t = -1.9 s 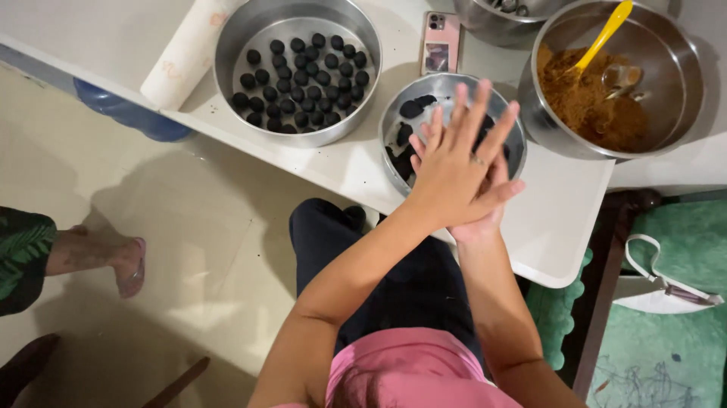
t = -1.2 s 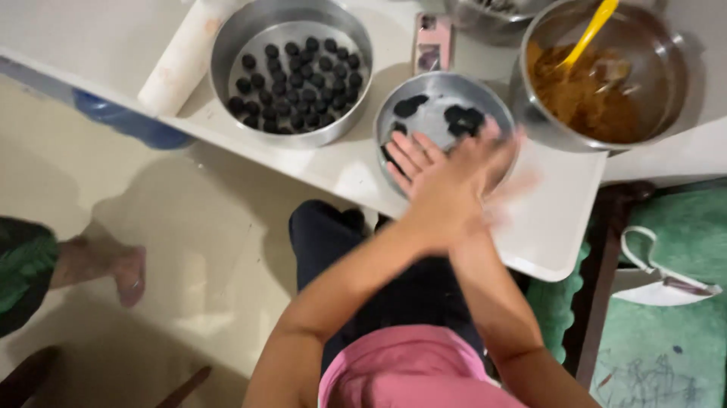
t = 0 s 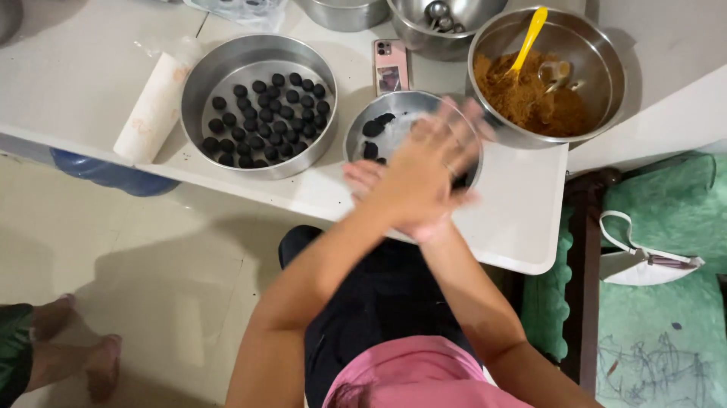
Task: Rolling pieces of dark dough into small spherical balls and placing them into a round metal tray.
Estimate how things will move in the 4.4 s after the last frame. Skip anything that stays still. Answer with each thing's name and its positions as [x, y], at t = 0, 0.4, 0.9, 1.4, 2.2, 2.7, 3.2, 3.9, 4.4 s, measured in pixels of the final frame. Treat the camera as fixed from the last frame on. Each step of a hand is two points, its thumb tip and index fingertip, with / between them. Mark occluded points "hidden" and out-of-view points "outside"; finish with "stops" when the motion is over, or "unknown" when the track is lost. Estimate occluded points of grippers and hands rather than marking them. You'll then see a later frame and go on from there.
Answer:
left hand: [477, 211]/[496, 147] [485, 224]/[497, 141] [466, 221]/[479, 157] [479, 239]/[487, 158] [453, 192]/[465, 144] [447, 191]/[447, 127] [447, 219]/[446, 158] [451, 236]/[454, 168] [452, 201]/[452, 141]
right hand: [413, 154]/[355, 164] [461, 154]/[392, 141] [470, 179]/[380, 151] [439, 156]/[391, 128] [452, 146]/[405, 130] [394, 162]/[341, 169] [423, 154]/[362, 153] [408, 148]/[348, 142] [385, 170]/[344, 177]

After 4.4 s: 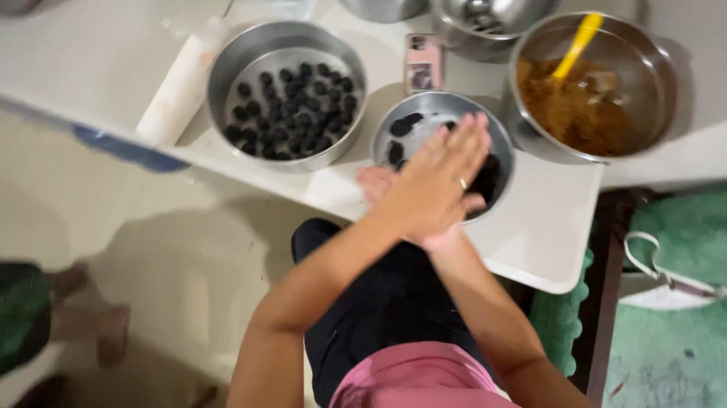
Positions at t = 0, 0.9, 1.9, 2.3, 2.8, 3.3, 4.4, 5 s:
left hand: [481, 208]/[489, 144] [428, 208]/[399, 160] [450, 222]/[426, 162] [460, 213]/[455, 153] [496, 227]/[493, 175] [454, 172]/[437, 120] [508, 228]/[498, 130] [513, 228]/[497, 136]
right hand: [412, 167]/[367, 170] [390, 142]/[344, 155] [414, 164]/[366, 155] [443, 180]/[376, 172] [447, 170]/[388, 166] [451, 154]/[411, 117] [438, 162]/[372, 173] [442, 167]/[365, 177]

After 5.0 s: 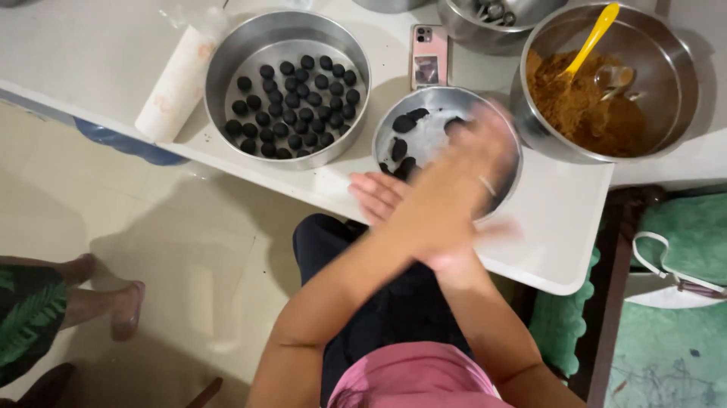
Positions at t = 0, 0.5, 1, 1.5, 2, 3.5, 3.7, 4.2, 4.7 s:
left hand: [516, 227]/[502, 134] [523, 269]/[524, 172] [482, 201]/[432, 166] [455, 247]/[465, 178] [461, 215]/[446, 136] [489, 224]/[485, 138] [505, 259]/[519, 177] [475, 245]/[485, 176] [478, 207]/[470, 128]
right hand: [446, 164]/[369, 172] [434, 174]/[373, 179] [449, 184]/[402, 165] [465, 195]/[450, 149] [446, 182]/[421, 140] [436, 165]/[378, 168] [447, 166]/[392, 155] [432, 174]/[399, 151] [426, 186]/[368, 174]

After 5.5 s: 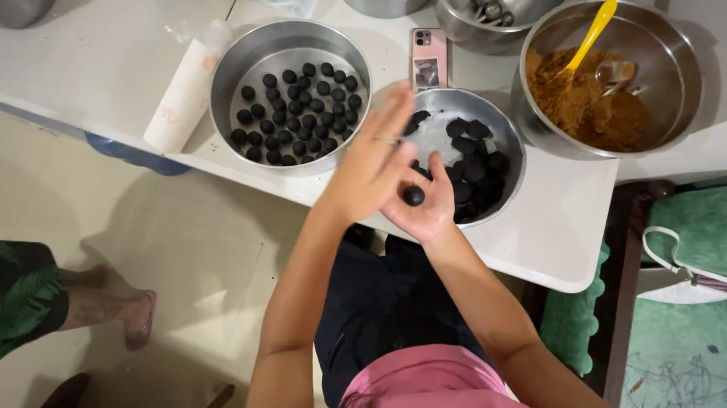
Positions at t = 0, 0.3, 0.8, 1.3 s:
dark dough ball: [413, 196] [361, 162] [292, 116] [239, 81]
left hand: [411, 145]/[409, 91] [428, 188]/[425, 148] [358, 133]/[363, 128] [247, 87]/[234, 73]
right hand: [438, 151]/[375, 148] [435, 146]/[373, 139] [458, 142]/[414, 145] [557, 167]/[518, 161]

